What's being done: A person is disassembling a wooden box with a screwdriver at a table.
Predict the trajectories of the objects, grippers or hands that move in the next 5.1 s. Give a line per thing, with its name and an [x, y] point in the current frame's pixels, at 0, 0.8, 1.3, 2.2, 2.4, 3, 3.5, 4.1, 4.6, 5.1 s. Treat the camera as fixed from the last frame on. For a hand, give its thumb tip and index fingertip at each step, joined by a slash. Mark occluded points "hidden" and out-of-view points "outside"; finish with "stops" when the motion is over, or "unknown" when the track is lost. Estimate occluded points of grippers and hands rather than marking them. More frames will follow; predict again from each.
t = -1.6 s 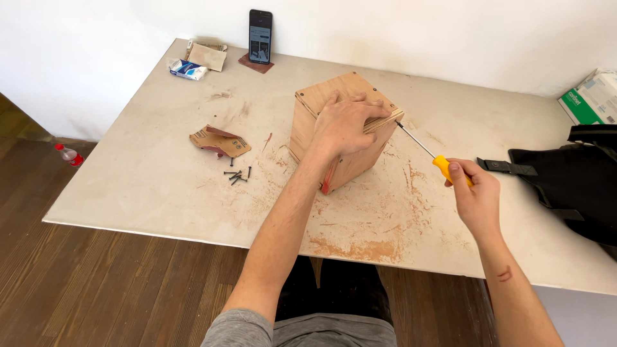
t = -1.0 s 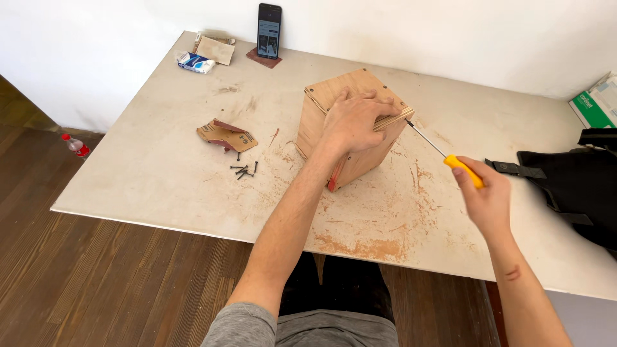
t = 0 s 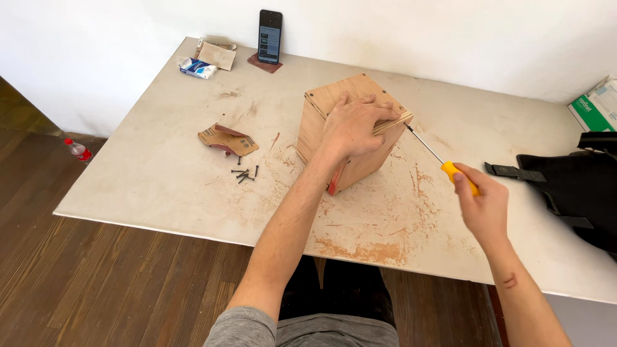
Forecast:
right hand: [458, 174]/[452, 168] [456, 176]/[448, 171] [453, 175]/[453, 167] [451, 180]/[458, 166] [467, 166]/[444, 175] [464, 167]/[442, 174] [464, 171]/[441, 178] [463, 172]/[457, 168] [465, 174]/[453, 172] [457, 178]/[459, 169]

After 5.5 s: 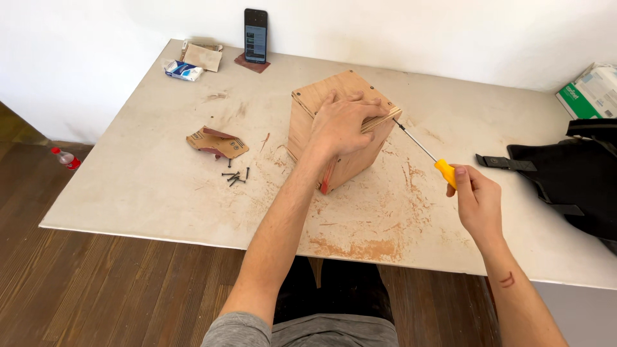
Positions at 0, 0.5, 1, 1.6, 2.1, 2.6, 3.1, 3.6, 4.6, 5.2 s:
plywood box: [343, 130] [343, 131] [343, 129] [339, 126] [339, 126] [341, 128] [348, 133] [342, 138] [337, 146] [338, 147]
yellow-handled screwdriver: [440, 164] [438, 166] [436, 171] [397, 197] [375, 214] [377, 214] [387, 221] [387, 221] [423, 182] [426, 182]
black screw: [398, 123] [399, 124] [396, 125] [404, 148] [239, 188] hidden hidden hidden hidden hidden
left hand: [364, 134]/[386, 113] [365, 133]/[387, 113] [376, 124]/[391, 120] [389, 141]/[397, 151] [235, 190]/[243, 189] [303, 122]/[290, 108] [318, 123]/[313, 127] [339, 99]/[310, 115] [380, 130]/[362, 103] [376, 136]/[364, 107]
right hand: [461, 167]/[443, 175] [450, 173]/[445, 169] [434, 184]/[444, 167] [397, 203]/[403, 195] [379, 220]/[378, 210] [382, 220]/[382, 209] [335, 200]/[353, 167] [333, 194]/[375, 148] [426, 187]/[426, 182] [431, 184]/[431, 180]

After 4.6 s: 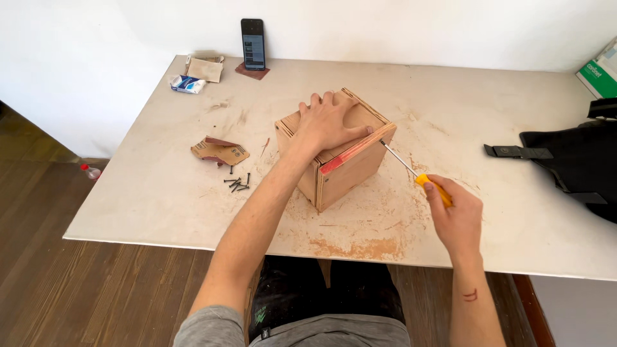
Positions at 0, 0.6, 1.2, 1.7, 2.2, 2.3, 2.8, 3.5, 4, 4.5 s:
yellow-handled screwdriver: [420, 179] [423, 179] [422, 179] [421, 182] [417, 170] [420, 166] stops
left hand: [374, 130]/[357, 104] [371, 135]/[358, 108] [377, 145]/[360, 106] [377, 149]/[360, 105] [377, 140]/[358, 98] [375, 138]/[357, 98] [375, 138]/[357, 97] [375, 138]/[357, 97] [375, 134]/[359, 98] [376, 129]/[367, 101]
right hand: [426, 184]/[426, 179] [430, 181]/[430, 177] [432, 182]/[427, 184] [432, 185]/[428, 182] [428, 165]/[411, 176] [427, 168]/[423, 166] [425, 174]/[430, 165] [436, 169]/[437, 156] [441, 166]/[428, 167] [441, 167]/[432, 168]

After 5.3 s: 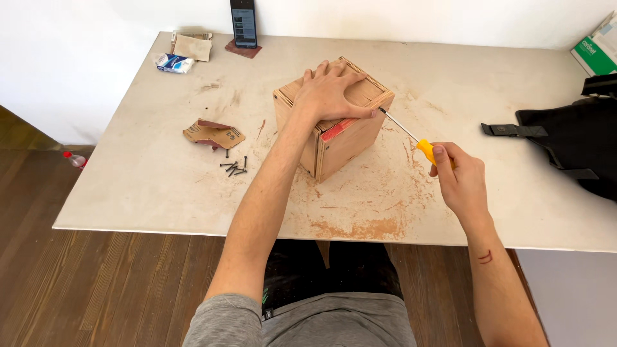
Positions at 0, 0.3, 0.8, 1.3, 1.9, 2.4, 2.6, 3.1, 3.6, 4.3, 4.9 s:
right hand: [438, 145]/[428, 154] [424, 154]/[433, 144] [431, 155]/[432, 143] [432, 151]/[429, 145] [429, 156]/[432, 143] [431, 153]/[438, 142] [436, 148]/[429, 152] [433, 150]/[430, 148] [433, 152]/[430, 151] [431, 156]/[435, 145] [427, 158]/[432, 144]

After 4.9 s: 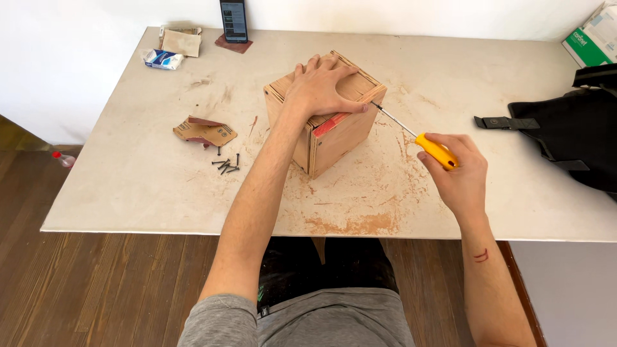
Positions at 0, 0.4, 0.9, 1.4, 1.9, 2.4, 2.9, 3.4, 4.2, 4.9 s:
yellow-handled screwdriver: [420, 140] [424, 137] [421, 137] [414, 140] [409, 146] [413, 147] [415, 145] [408, 150] [415, 147] [434, 148]
right hand: [421, 152]/[426, 138] [428, 148]/[429, 138] [432, 143]/[431, 137] [427, 149]/[429, 139] [434, 145]/[435, 132] [442, 147]/[442, 139] [430, 152]/[444, 138] [441, 148]/[433, 138] [424, 152]/[433, 138] [425, 163]/[430, 148]

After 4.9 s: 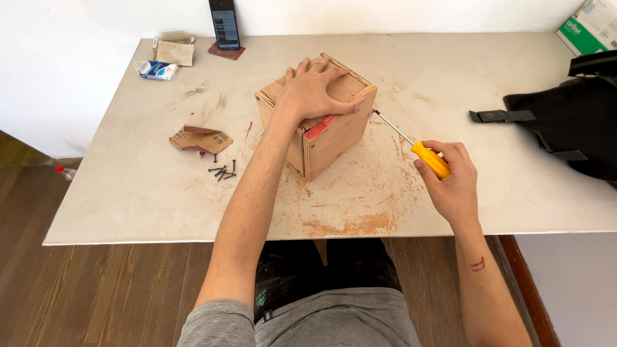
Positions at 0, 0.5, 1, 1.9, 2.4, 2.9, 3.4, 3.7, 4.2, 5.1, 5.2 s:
yellow-handled screwdriver: [416, 147] [401, 176] [384, 181] stops
black screw: [375, 112] [354, 152] [354, 152] [350, 169] [284, 195] hidden hidden hidden hidden hidden hidden
left hand: [358, 109]/[347, 71] [357, 111]/[346, 73] [356, 108]/[345, 76] [331, 104]/[338, 109] [282, 201]/[286, 185] [231, 169]/[227, 154] [298, 123]/[279, 88] [289, 119]/[261, 88] [293, 97]/[267, 100] [326, 81]/[291, 75] [325, 80]/[304, 66]
right hand: [418, 160]/[422, 145] [413, 183]/[412, 176] [374, 166]/[373, 157] [353, 160]/[347, 159] [300, 202]/[299, 183] [296, 210]/[292, 199] [304, 201]/[303, 185] [300, 199]/[307, 165] [308, 194]/[313, 158] [318, 188]/[319, 147] [346, 183]/[341, 159]

